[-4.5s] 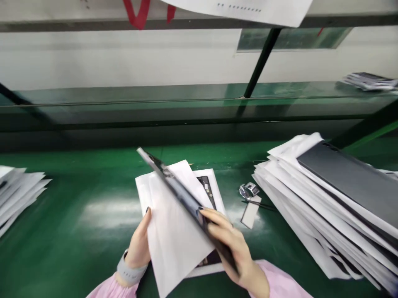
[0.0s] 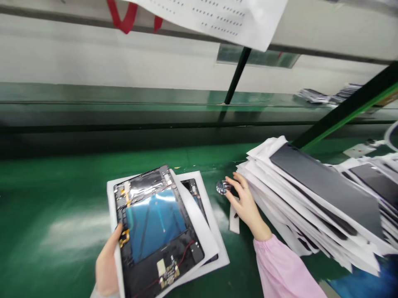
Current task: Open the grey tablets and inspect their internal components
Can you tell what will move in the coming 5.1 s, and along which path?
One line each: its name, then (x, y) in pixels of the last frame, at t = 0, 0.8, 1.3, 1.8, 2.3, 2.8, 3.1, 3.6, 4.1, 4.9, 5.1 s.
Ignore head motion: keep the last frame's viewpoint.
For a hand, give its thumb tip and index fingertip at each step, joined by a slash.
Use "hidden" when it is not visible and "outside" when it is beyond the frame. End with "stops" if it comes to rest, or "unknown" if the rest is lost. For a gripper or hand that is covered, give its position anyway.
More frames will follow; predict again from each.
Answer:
opened grey tablet with blue inner panel: hidden (172, 229) (173, 226) (162, 220) (159, 218) (159, 219) (160, 219) (159, 219) (161, 221) (160, 223) (161, 224)
right hand: (228, 190)/(226, 180) (193, 211)/(191, 211) (194, 210)/(190, 208) (177, 270)/(174, 281) (177, 263)/(172, 277) (177, 266)/(170, 286) (180, 266)/(175, 285) (181, 263)/(172, 283) (181, 262)/(180, 267) (191, 248)/(197, 256) (196, 244)/(203, 252)

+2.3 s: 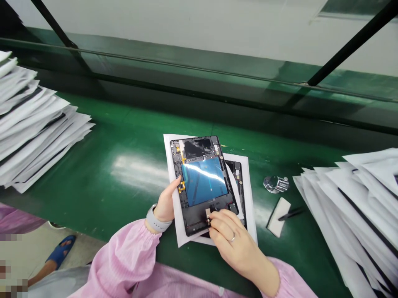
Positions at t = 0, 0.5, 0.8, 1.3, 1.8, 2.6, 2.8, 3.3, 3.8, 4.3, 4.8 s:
opened grey tablet with blue inner panel: (204, 184) (205, 186) (206, 186) (204, 185) (206, 187) (206, 189) (207, 190) (211, 193) (212, 196) (206, 199) (212, 198)
white protective sleeve: (178, 217) (177, 218) (177, 219) (177, 218) (177, 220) (177, 221) (177, 221) (249, 203) (250, 206) (247, 216) (253, 215)
left hand: (183, 176)/(194, 177) (182, 176)/(188, 178) (182, 175)/(191, 173) (181, 176)/(191, 175) (182, 178)/(193, 174) (181, 178)/(193, 176) (182, 179)/(194, 177) (183, 179)/(193, 179) (183, 180)/(192, 182) (176, 183)/(184, 181) (184, 184)/(196, 181)
right hand: (215, 228)/(207, 235) (216, 231)/(206, 242) (217, 232)/(211, 244) (218, 230)/(210, 241) (219, 230)/(222, 235) (234, 225)/(242, 235) (241, 224)/(250, 235) (262, 206)/(273, 219) (262, 206)/(272, 219) (262, 208)/(272, 219) (261, 210)/(271, 221)

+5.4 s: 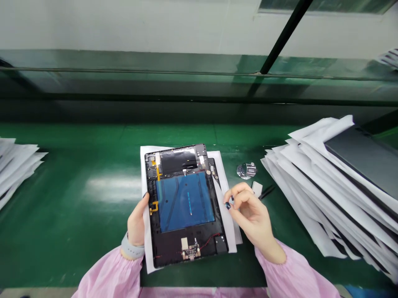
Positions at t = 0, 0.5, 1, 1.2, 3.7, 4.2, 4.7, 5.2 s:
opened grey tablet with blue inner panel: (185, 204) (186, 203) (185, 205) (185, 205) (202, 210) (206, 208) stops
white protective sleeve: (225, 214) (224, 211) (226, 218) (226, 218) (238, 212) (238, 187) stops
left hand: (155, 196)/(167, 191) (156, 195)/(169, 190) (155, 196)/(168, 187) (155, 197)/(167, 188) (165, 195)/(172, 193) (175, 211)/(179, 192) stops
right hand: (230, 203)/(237, 213) (228, 201)/(233, 207) (227, 201)/(233, 209) (227, 202)/(234, 211) (224, 199)/(220, 182) (226, 194)/(222, 180) stops

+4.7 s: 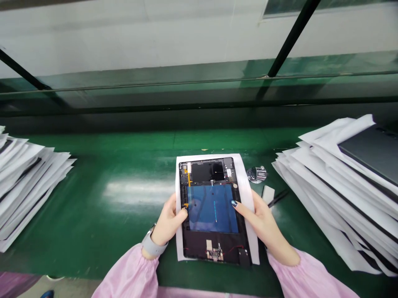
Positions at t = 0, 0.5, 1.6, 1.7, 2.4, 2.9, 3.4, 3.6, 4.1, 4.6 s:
opened grey tablet with blue inner panel: (213, 211) (214, 211) (219, 220) (220, 221) (210, 226) (213, 230) (214, 232) (211, 238) (212, 233) (208, 222)
white protective sleeve: (245, 190) (246, 190) (256, 196) (257, 198) (243, 202) (245, 192) (251, 198) (251, 201) (248, 200) (246, 224)
left hand: (188, 212)/(190, 196) (186, 213)/(188, 195) (187, 212)/(190, 201) (186, 212)/(190, 201) (175, 199)/(184, 200) (181, 203)/(188, 203) (178, 203)/(183, 203) (176, 201)/(183, 202) (175, 200)/(182, 198) (175, 195)/(182, 194)
right hand: (233, 199)/(229, 186) (235, 199)/(230, 186) (243, 210)/(237, 190) (247, 218)/(235, 192) (233, 208)/(225, 191) (231, 197)/(227, 191) (234, 203)/(230, 198) (243, 211)/(231, 195) (242, 205)/(236, 178) (233, 199)/(229, 192)

